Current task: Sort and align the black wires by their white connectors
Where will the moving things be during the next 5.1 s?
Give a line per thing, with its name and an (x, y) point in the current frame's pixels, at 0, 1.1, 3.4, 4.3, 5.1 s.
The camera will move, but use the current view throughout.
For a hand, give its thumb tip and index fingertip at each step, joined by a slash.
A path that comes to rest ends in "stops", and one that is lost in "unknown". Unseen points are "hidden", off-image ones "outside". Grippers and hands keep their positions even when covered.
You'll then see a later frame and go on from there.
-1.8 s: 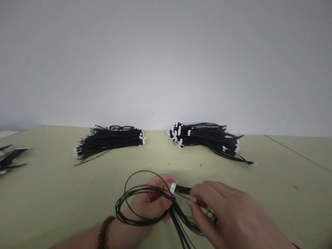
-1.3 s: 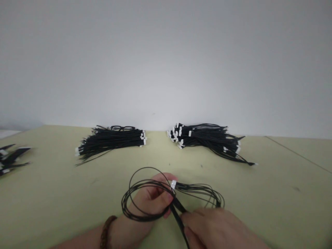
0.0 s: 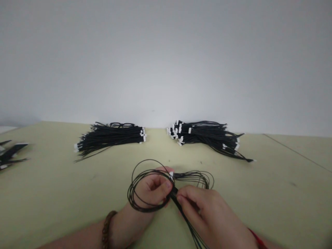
looped black wire harness with white connectors: (173, 190) (172, 189) (173, 192) (176, 202) (174, 194)
left hand: (176, 184)/(174, 182) (173, 181)/(172, 172) (177, 185)/(174, 175) (181, 193)/(180, 188) (177, 185)/(176, 177)
right hand: (182, 197)/(182, 213) (191, 221)/(189, 230) (264, 169)/(243, 172) (197, 199)/(199, 219) (195, 193)/(193, 173)

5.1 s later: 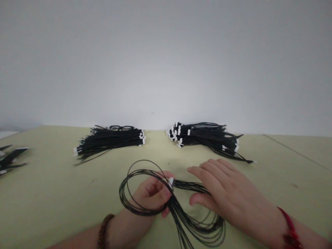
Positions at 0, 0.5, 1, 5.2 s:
looped black wire harness with white connectors: (172, 199) (170, 195) (175, 201) (174, 214)
left hand: (175, 189)/(174, 180) (173, 187)/(171, 178) (177, 195)/(175, 185) (176, 201)/(176, 192)

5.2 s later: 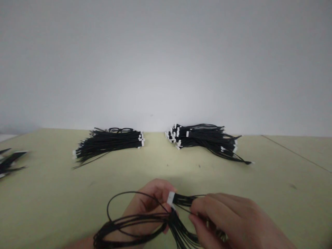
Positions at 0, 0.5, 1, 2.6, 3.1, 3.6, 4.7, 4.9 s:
looped black wire harness with white connectors: (171, 216) (172, 205) (167, 197) (172, 217) (171, 217) (174, 220) (177, 211) (177, 212)
left hand: (174, 203)/(174, 195) (174, 194)/(172, 185) (169, 184)/(168, 181) (176, 201)/(174, 195) (174, 203)/(171, 197) (173, 208)/(175, 198) (179, 207)/(180, 194) (180, 212)/(179, 196)
right hand: (198, 213)/(201, 230) (185, 215)/(186, 228) outside (203, 212)/(205, 231) unknown

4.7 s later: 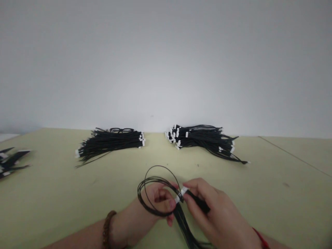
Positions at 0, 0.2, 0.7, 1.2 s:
left hand: (179, 202)/(180, 191) (180, 206)/(178, 192) (181, 205)/(181, 195) (182, 201)/(183, 207)
right hand: (188, 197)/(181, 193) (185, 197)/(184, 201) (183, 198)/(188, 204) (182, 209)/(180, 198)

